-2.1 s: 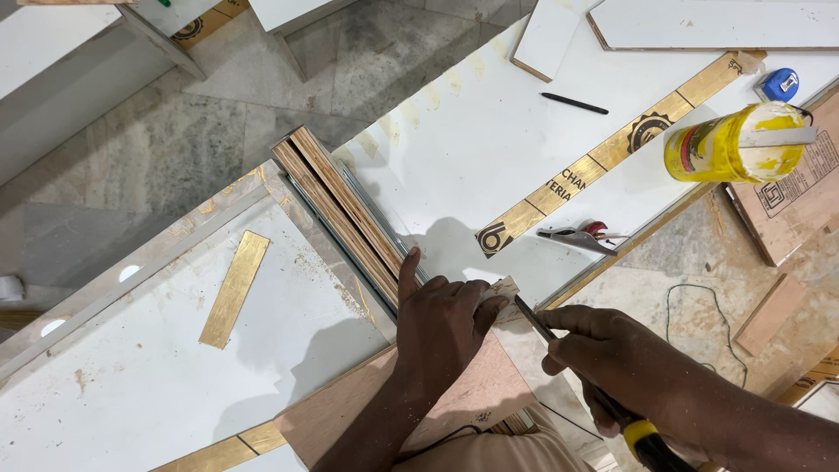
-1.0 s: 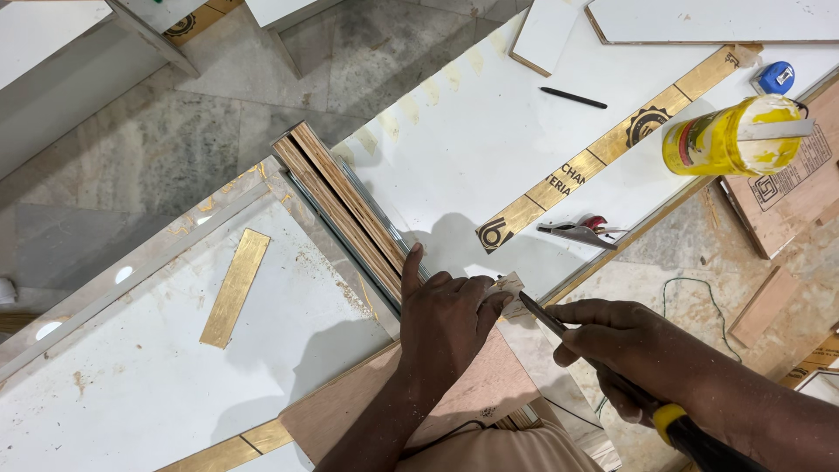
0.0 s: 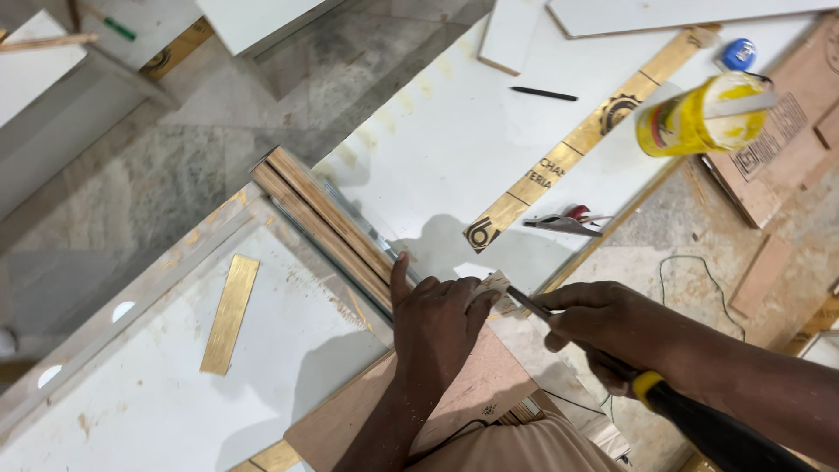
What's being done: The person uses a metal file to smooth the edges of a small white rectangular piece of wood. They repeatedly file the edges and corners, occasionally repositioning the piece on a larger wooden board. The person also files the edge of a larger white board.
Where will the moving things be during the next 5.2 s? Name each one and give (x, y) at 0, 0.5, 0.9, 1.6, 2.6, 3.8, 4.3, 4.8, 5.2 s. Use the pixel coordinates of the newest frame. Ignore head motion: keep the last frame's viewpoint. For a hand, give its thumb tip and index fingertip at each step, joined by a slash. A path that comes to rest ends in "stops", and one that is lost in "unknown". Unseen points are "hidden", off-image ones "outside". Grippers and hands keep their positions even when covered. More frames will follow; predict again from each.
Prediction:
metal file with black and yellow handle: (632, 374) (587, 359) (558, 339) (563, 343) (561, 341) (539, 331) (573, 339) (574, 341) (559, 333)
right hand: (552, 318)/(541, 315) (539, 318)/(521, 316) (521, 310)/(512, 311) (528, 314)/(512, 316) (525, 314)/(519, 317) (501, 304)/(504, 313) (527, 311)/(518, 318) (530, 312)/(525, 324) (520, 309)/(515, 314)

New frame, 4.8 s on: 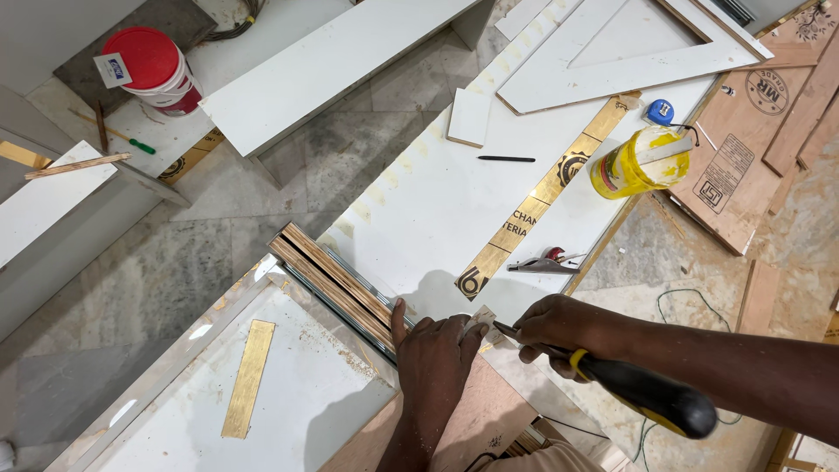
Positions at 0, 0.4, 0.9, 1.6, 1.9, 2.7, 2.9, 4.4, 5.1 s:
metal file with black and yellow handle: (569, 357) (555, 352) (578, 355) (582, 362) (554, 349) (554, 352) (531, 341) (620, 376) (663, 348)
long white marbled laminate strip: (549, 395) (547, 395) (547, 394) (549, 392) (550, 393) (554, 397) (557, 398) (569, 393) (590, 342)
left hand: (479, 329)/(464, 328) (478, 327)/(465, 324) (480, 325)/(466, 325) (482, 326)/(468, 325) (482, 328)/(468, 328) (485, 328)/(468, 326) (486, 326)/(470, 325) (481, 303)/(458, 299) (471, 309)/(462, 304)
right hand: (524, 334)/(523, 346) (516, 333)/(513, 339) (531, 327)/(530, 340) (528, 336)/(525, 347) (510, 329)/(517, 338) (516, 334)/(519, 345) (497, 327)/(503, 342) (584, 378)/(583, 361) (635, 359)/(628, 347)

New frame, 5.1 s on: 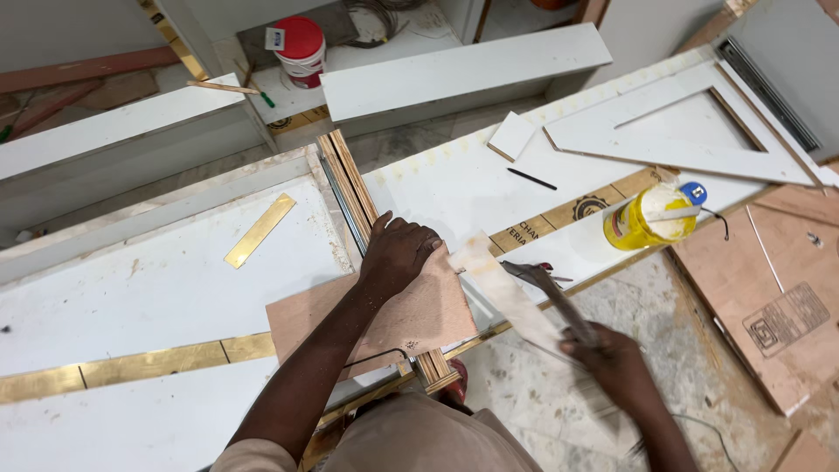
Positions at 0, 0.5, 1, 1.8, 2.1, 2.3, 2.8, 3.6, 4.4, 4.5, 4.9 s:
metal file with black and yellow handle: (593, 346) (677, 222) (453, 151) (583, 337) (530, 365) (518, 364) (495, 317) (485, 325) (475, 320) stops
long white marbled laminate strip: (531, 321) (663, 219) (458, 172) (536, 323) (490, 356) (479, 351) (480, 338) (466, 333) (463, 335) stops
small rectangular plywood board: (370, 319) (370, 319) (370, 319) (370, 319) (363, 306) (355, 313) (364, 340) (367, 335) (378, 329) stops
left hand: (436, 241)/(433, 240) (439, 250)/(429, 250) (452, 294)/(436, 261) (427, 256)/(422, 236) (444, 250)/(443, 238) (443, 249)/(441, 241) (438, 252)/(437, 228) (422, 255)/(427, 248) (427, 250)/(434, 240) (424, 252)/(433, 239) (425, 252)/(424, 249)
right hand: (564, 345)/(564, 339) (614, 264)/(600, 262) (453, 202)/(462, 203) (554, 333)/(552, 325) (501, 361)/(505, 365) (491, 354)/(498, 372) (467, 307)/(472, 311) (459, 317)/(463, 324) (445, 312)/(454, 315) stops

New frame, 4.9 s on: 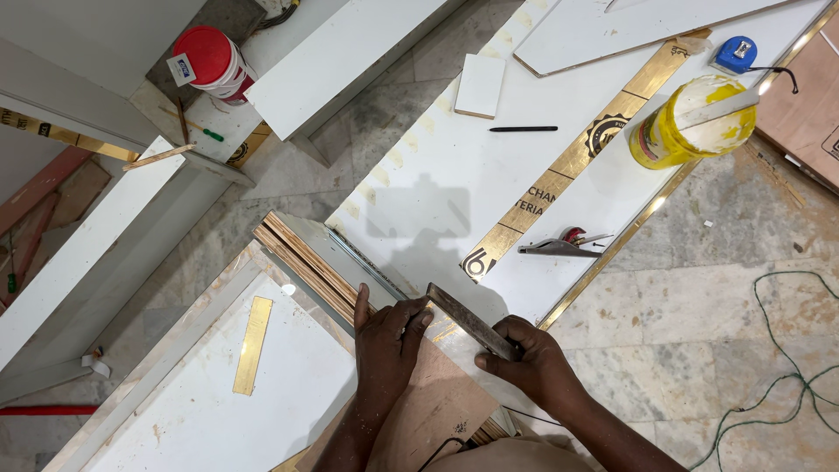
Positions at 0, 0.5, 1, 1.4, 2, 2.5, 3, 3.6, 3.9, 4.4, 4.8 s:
metal file with black and yellow handle: (511, 354) (513, 355) (515, 351) (514, 352) (516, 354) (514, 351) (519, 354) (524, 374) (522, 375) (519, 373) (538, 365)
right hand: (478, 361)/(488, 358) (480, 364)/(490, 356) (481, 355)/(486, 350) (482, 354)/(487, 354) (482, 355)/(491, 359) (482, 352)/(492, 356) (485, 354)/(492, 354) (482, 387)/(485, 340) (484, 385)/(486, 341) (480, 383)/(487, 342) (494, 373)/(505, 332)

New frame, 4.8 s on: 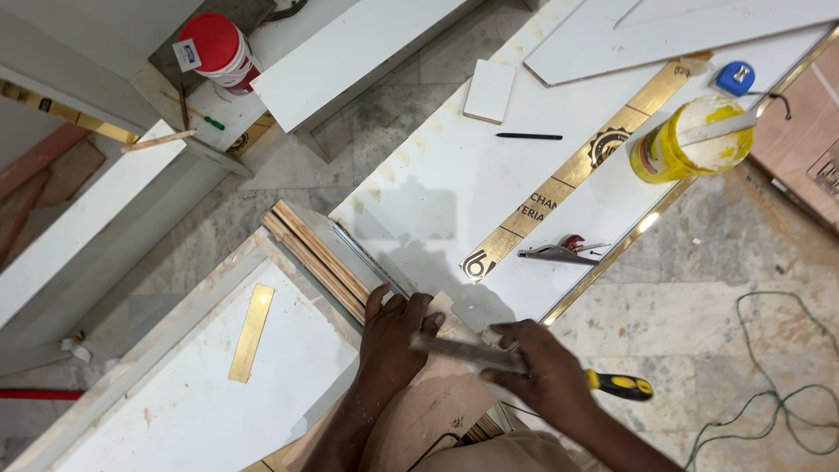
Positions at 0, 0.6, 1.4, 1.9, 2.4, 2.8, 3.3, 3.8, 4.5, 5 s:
metal file with black and yellow handle: (535, 367) (618, 392) (562, 361) (577, 352) (564, 349) (537, 334) (507, 328) (514, 328) (551, 349) (506, 329)
long white marbled laminate strip: (505, 387) (506, 385) (496, 375) (499, 377) (498, 377) (496, 376) (493, 376) stops
right hand: (490, 374)/(504, 334) (528, 352)/(524, 327) (485, 313)/(482, 313) (500, 310)/(498, 318) (488, 305)/(488, 317) (476, 301)/(486, 318) (462, 299)/(469, 316) (461, 301)/(471, 320) (480, 305)/(493, 329) (461, 304)/(469, 319)

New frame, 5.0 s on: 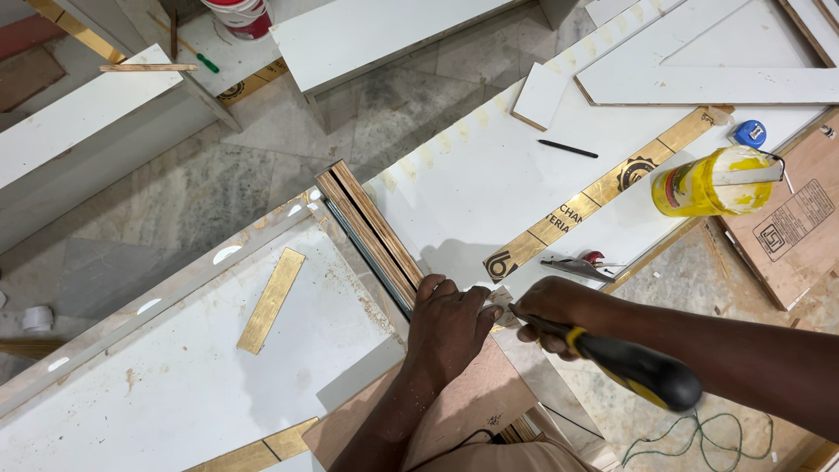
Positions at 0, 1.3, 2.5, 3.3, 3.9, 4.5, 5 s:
metal file with black and yellow handle: (568, 336) (602, 345) (587, 340) (573, 336) (577, 341) (623, 362) (639, 368)
right hand: (520, 305)/(525, 321) (543, 310)/(546, 323) (528, 306)/(534, 324) (526, 305)/(530, 323) (522, 308)/(531, 328) (550, 311)/(557, 341) (577, 317)/(581, 333)

